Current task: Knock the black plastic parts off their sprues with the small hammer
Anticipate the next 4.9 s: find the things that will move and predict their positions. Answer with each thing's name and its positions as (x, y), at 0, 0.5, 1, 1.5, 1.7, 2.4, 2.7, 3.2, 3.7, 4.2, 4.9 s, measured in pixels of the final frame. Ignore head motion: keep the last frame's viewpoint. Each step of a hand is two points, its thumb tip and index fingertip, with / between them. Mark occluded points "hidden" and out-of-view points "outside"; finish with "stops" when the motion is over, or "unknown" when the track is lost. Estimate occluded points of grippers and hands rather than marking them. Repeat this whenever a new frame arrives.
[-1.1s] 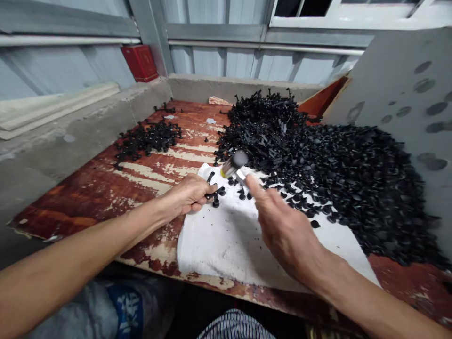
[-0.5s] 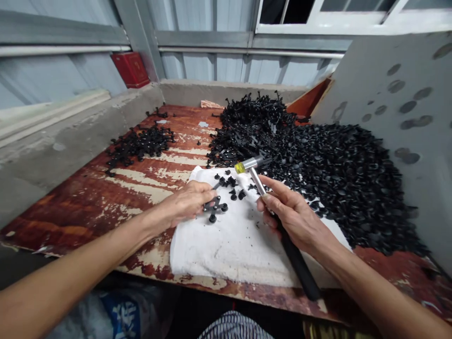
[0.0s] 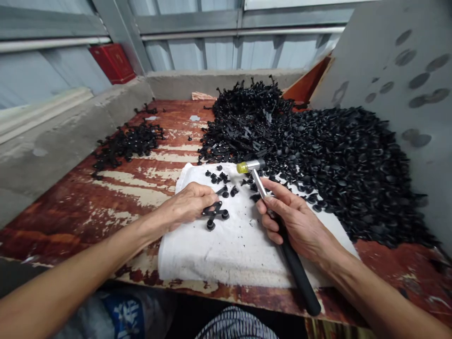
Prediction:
small hammer with yellow tip and black handle: (273, 214) (272, 215) (272, 215) (276, 218) (277, 219) (269, 205) (268, 204) (263, 207) (269, 221) (259, 223) (259, 221)
black plastic sprue with round parts: (213, 211) (214, 211) (212, 211) (212, 211) (213, 211) (212, 211) (213, 211) (213, 211) (228, 219) (215, 228) (210, 188)
left hand: (219, 198)/(211, 209) (222, 199)/(212, 209) (221, 199)/(210, 209) (223, 198)/(211, 208) (221, 198)/(211, 209) (221, 199)/(210, 208) (221, 199)/(209, 208) (218, 199)/(207, 207) (218, 206)/(210, 216) (224, 210)/(214, 233) (211, 184)/(199, 197)
right hand: (260, 196)/(257, 180) (259, 198)/(254, 182) (260, 204)/(249, 179) (263, 207)/(253, 185) (262, 206)/(252, 186) (270, 212)/(246, 179) (270, 213)/(243, 178) (273, 213)/(246, 181) (245, 207)/(253, 213) (237, 206)/(242, 214) (240, 199)/(246, 210)

